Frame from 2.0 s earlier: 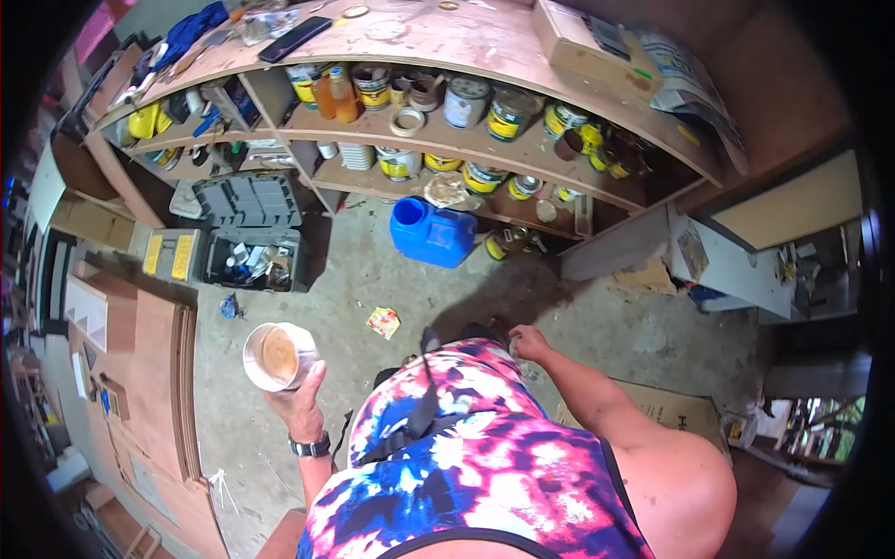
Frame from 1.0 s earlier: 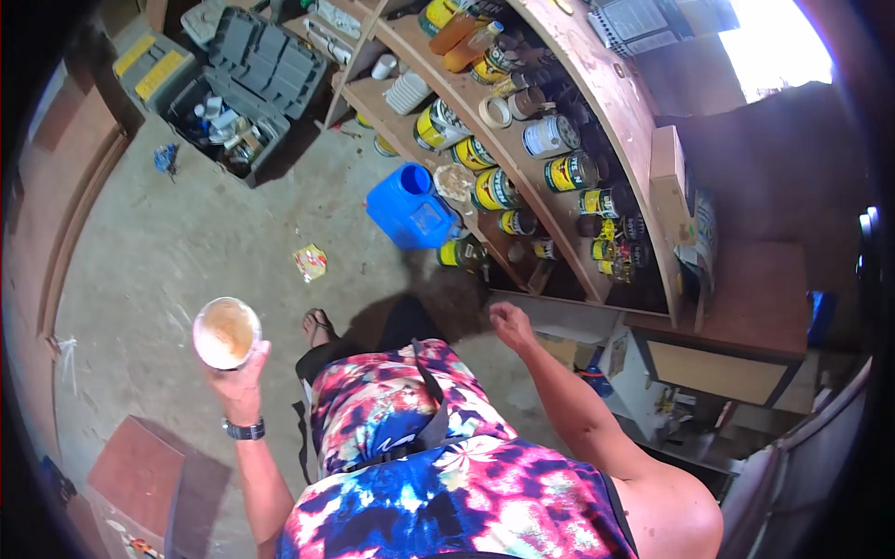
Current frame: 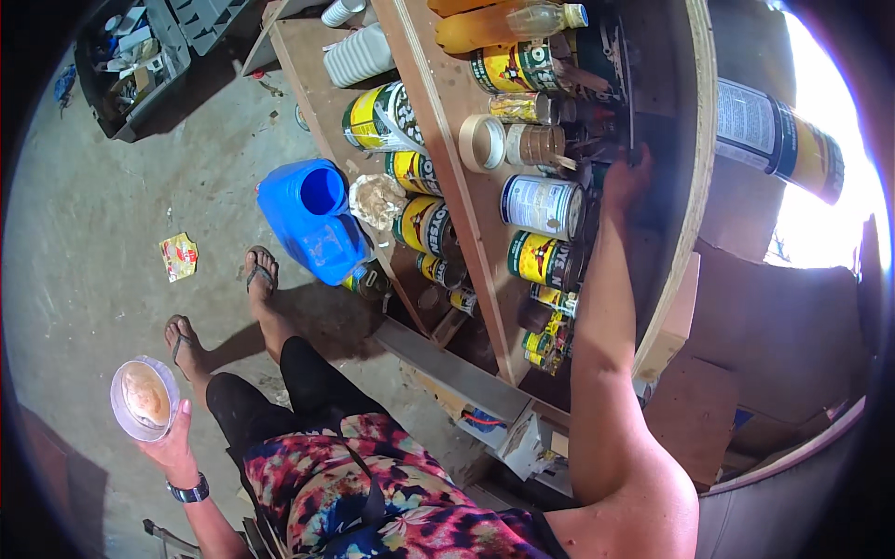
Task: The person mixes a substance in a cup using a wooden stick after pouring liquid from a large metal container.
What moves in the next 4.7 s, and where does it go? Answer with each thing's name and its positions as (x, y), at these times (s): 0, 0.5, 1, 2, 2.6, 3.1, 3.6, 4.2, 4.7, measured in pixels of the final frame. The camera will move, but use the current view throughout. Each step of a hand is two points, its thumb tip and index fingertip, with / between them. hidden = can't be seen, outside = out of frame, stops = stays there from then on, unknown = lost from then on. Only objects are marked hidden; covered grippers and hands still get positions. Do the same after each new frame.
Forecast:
plastic cup of tan paste: (145, 400) (159, 406) (150, 436) hidden outside (471, 555) (436, 552) outside outside
flat wooden stirring stick: (628, 95) (634, 95) (616, 174) outside hidden (712, 544) (736, 513) outside hidden
left hand: (178, 406)/(135, 388) (189, 409)/(148, 397) (192, 436)/(142, 419) unknown
right hand: (621, 147)/(640, 145) (630, 138)/(634, 137) (591, 217)/(582, 216) (665, 442)/(659, 444) outside (723, 543)/(701, 555) (765, 523)/(710, 553) unknown

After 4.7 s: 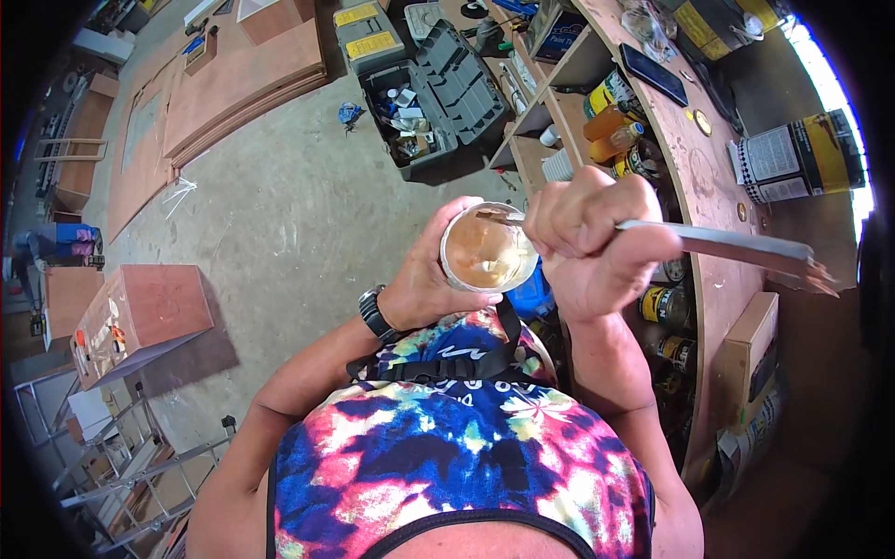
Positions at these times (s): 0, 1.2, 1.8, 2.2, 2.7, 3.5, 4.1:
plastic cup of tan paste: (488, 249) (483, 258) (481, 253) (482, 247) (482, 237) (477, 239) (474, 232)
flat wooden stirring stick: (608, 233) (614, 252) (566, 188) (569, 184) (577, 203) (570, 201) (582, 197)
left hand: (496, 304)/(477, 201) (494, 310)/(472, 214) (490, 300)/(469, 213) (489, 294)/(469, 209) (495, 289)/(472, 202) (493, 292)/(468, 206) (489, 285)/(464, 194)
right hand: (664, 258)/(589, 234) (691, 275)/(600, 277) (567, 173)/(539, 208) (597, 138)/(569, 184) (632, 165)/(589, 191) (618, 160)/(579, 190) (642, 153)/(627, 175)

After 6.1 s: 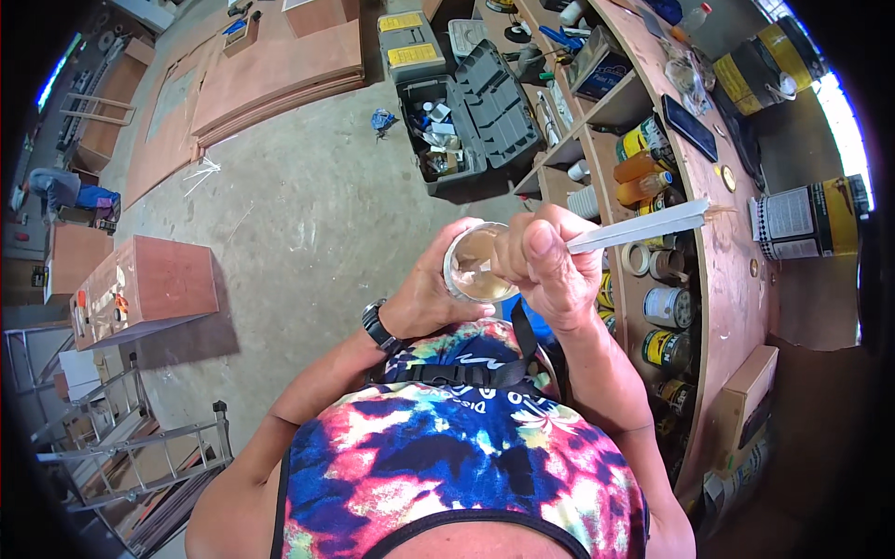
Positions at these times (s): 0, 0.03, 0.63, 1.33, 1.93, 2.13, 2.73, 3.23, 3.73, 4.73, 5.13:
plastic cup of tan paste: (481, 263) (482, 264) (495, 271) (501, 297) (500, 307) (498, 308) (502, 297) (501, 299) (501, 298) (514, 270) (510, 268)
flat wooden stirring stick: (559, 247) (560, 249) (572, 268) (590, 308) (589, 306) (577, 305) (596, 288) (584, 281) (594, 282) (665, 281) (668, 273)
left hand: (493, 315)/(483, 224) (493, 316)/(483, 225) (504, 319)/(491, 228) (509, 351)/(503, 253) (503, 355)/(514, 263) (500, 355)/(515, 266) (506, 349)/(513, 255) (498, 348)/(508, 259) (506, 350)/(506, 260) (517, 327)/(508, 230) (515, 321)/(507, 226)
right hand: (528, 232)/(542, 271) (524, 237)/(541, 275) (563, 247)/(566, 276) (570, 297)/(577, 321) (559, 299)/(569, 322) (527, 308)/(565, 327) (554, 269)/(572, 307) (530, 292)/(573, 308) (550, 286)/(572, 310) (709, 276)/(673, 298) (702, 252)/(671, 282)

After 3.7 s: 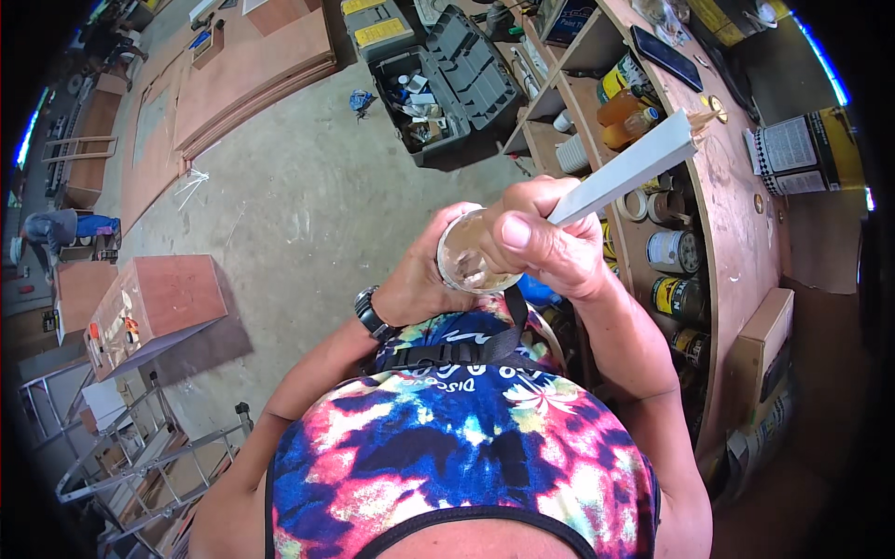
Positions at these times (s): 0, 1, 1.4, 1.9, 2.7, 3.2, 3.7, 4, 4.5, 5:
plastic cup of tan paste: (478, 253) (486, 221) (481, 219) (470, 211) (464, 198) (467, 208) (468, 213) (465, 217) (474, 222) (485, 232)
flat wooden stirring stick: (557, 215) (638, 201) (638, 189) (638, 164) (629, 157) (575, 216) (587, 236) (559, 238) (574, 227) (575, 195)
left hand: (490, 308)/(479, 212) (497, 281)/(475, 180) (493, 275)/(472, 176) (483, 264)/(462, 169) (477, 253)/(446, 154) (474, 258)/(446, 159) (478, 270)/(451, 165) (479, 274)/(452, 171) (487, 279)/(464, 172) (490, 287)/(469, 186)
right hand: (501, 223)/(540, 252) (692, 187)/(654, 223) (676, 156)/(646, 201) (704, 126)/(660, 161) (696, 150)/(661, 135) (560, 243)/(524, 220) (583, 235)/(569, 255) (510, 217)/(534, 246) (532, 202)/(548, 235) (519, 164)/(544, 218)

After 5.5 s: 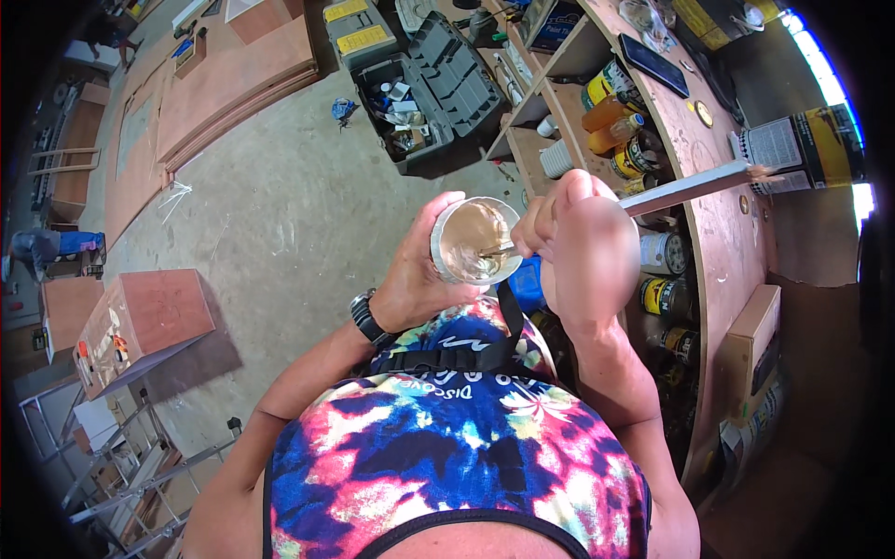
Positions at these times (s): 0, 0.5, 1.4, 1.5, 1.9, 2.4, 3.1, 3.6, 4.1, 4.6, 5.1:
plastic cup of tan paste: (477, 242) (477, 241) (482, 253) (482, 254) (481, 255) (477, 249) (462, 240) stops
flat wooden stirring stick: (601, 214) (612, 186) (634, 283) (632, 291) (632, 284) (572, 241) (571, 217) (564, 212) (558, 223) (583, 216) (562, 208)
right hand: (586, 181)/(565, 233) (638, 151)/(598, 194) (718, 300)/(677, 313) (715, 325)/(676, 325) (713, 312)/(676, 312) (534, 245)/(532, 244) (590, 182)/(562, 211) (544, 182)/(544, 213) (548, 203)/(539, 221) (566, 189)/(562, 219) (539, 193)/(537, 216)

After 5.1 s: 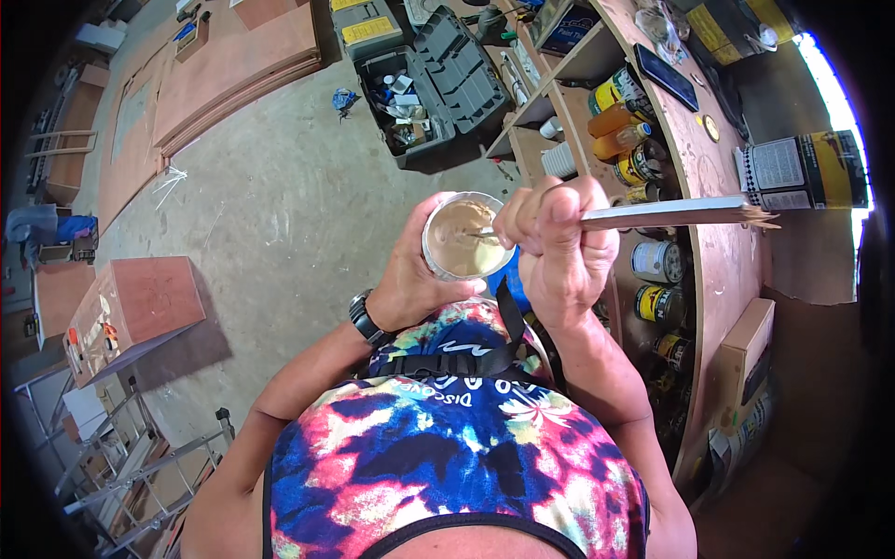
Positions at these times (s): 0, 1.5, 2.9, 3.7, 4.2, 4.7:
flat wooden stirring stick: (580, 221) (592, 230) (583, 225) (616, 209) (588, 214) (567, 233)
right hand: (560, 204)/(553, 226) (570, 206)/(568, 232) (561, 205)/(555, 231) (634, 172)/(618, 213) (566, 188)/(571, 229) (524, 212)/(541, 244)

